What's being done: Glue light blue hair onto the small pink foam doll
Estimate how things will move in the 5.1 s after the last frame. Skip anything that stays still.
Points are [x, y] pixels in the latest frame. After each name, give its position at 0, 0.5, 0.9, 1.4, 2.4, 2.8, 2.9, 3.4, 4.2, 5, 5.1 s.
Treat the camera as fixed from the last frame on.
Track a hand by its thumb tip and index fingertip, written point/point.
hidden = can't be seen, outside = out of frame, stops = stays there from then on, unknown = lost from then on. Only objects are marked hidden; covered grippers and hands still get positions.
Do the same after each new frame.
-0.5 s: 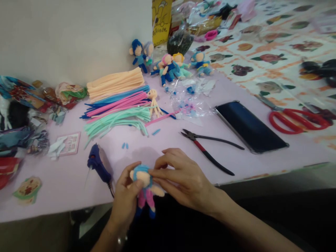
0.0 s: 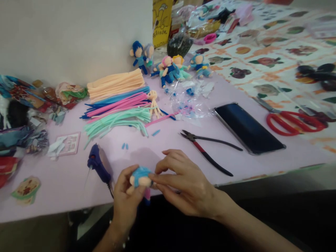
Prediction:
small pink doll with light blue hair: [143, 183] [145, 188] [152, 192] [142, 188] [136, 192] [134, 191] [134, 190] [138, 185] stops
longer light blue pipe cleaner piece: [156, 132] [156, 132] [156, 132] [156, 132] [156, 132] [156, 132] [156, 132] [156, 132] [156, 134] [140, 174] [140, 174]
short light blue pipe cleaner piece: [127, 146] [127, 146] [127, 146] [127, 146] [127, 144] [131, 151] [133, 153] [144, 170] [136, 144] stops
left hand: [145, 181]/[136, 167] [153, 188]/[146, 174] [156, 187]/[147, 173] [131, 168]/[135, 161] [127, 179]/[130, 167] [131, 184]/[130, 168] [132, 185]/[129, 168] [139, 184]/[131, 167] [136, 185]/[128, 168] [141, 187]/[134, 172] [140, 187]/[134, 173]
right hand: [160, 177]/[150, 180] [155, 186]/[148, 188] [154, 187]/[150, 186] [169, 150]/[171, 161] [130, 141]/[131, 144] [123, 141]/[122, 144] [123, 141]/[122, 143] [152, 167]/[151, 174] [160, 135]/[154, 135] [150, 174]/[145, 182] [150, 174]/[144, 182]

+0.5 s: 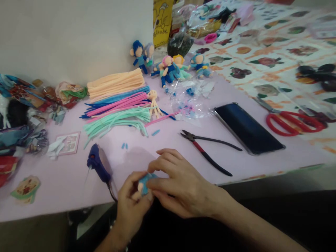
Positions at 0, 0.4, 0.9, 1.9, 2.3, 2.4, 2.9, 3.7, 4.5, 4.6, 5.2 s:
small pink doll with light blue hair: [145, 188] [151, 192] [141, 187] [135, 192] [134, 191] [133, 190] [137, 184] [138, 187] [139, 185] [139, 185] [141, 188]
longer light blue pipe cleaner piece: [155, 132] [155, 132] [155, 132] [155, 132] [155, 132] [155, 132] [155, 132] [156, 134] [140, 174] stops
short light blue pipe cleaner piece: [127, 146] [127, 146] [127, 146] [127, 144] [131, 151] [132, 153] [143, 170] [136, 144] stops
left hand: [153, 187]/[146, 174] [155, 187]/[147, 173] [130, 168]/[135, 161] [127, 179]/[130, 167] [131, 183]/[129, 168] [132, 185]/[129, 168] [138, 183]/[130, 167] [135, 184]/[128, 168] [140, 186]/[133, 172] [140, 186]/[134, 173] [137, 187]/[138, 181]
right hand: [154, 185]/[148, 187] [154, 187]/[150, 186] [169, 150]/[170, 161] [130, 141]/[131, 144] [123, 140]/[122, 143] [123, 140]/[122, 143] [151, 167]/[150, 173] [160, 135]/[154, 135] [149, 174]/[144, 182] [150, 174]/[144, 182] [147, 175]/[142, 178]

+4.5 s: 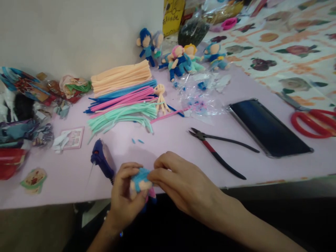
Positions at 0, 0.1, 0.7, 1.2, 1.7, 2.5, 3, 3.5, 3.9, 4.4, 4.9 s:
small pink doll with light blue hair: [143, 185] [144, 186] [146, 188] [147, 185] [147, 183] [147, 183] [153, 193] [153, 194] [153, 192] [151, 189] [147, 189]
longer light blue pipe cleaner piece: [145, 174] [145, 174] [143, 174] [146, 175] [144, 173] [144, 171] [148, 173] [148, 174] [151, 176] [151, 178] [148, 179]
left hand: [145, 186]/[138, 171] [144, 186]/[138, 173] [141, 186]/[143, 181] [143, 185]/[143, 182] [141, 181]/[139, 179] [140, 178]/[136, 174] [144, 185]/[140, 176] [146, 185]/[142, 177] [145, 185]/[143, 177] [146, 188]/[144, 177] [147, 188]/[142, 178]
right hand: [156, 175]/[150, 183] [156, 174]/[149, 182] [153, 176]/[147, 179] [156, 175]/[156, 184] [156, 177]/[150, 179] [161, 178]/[147, 176] [158, 177]/[150, 179] [157, 177]/[149, 179] [159, 181]/[157, 180] [162, 180]/[157, 184] [158, 181]/[152, 184]

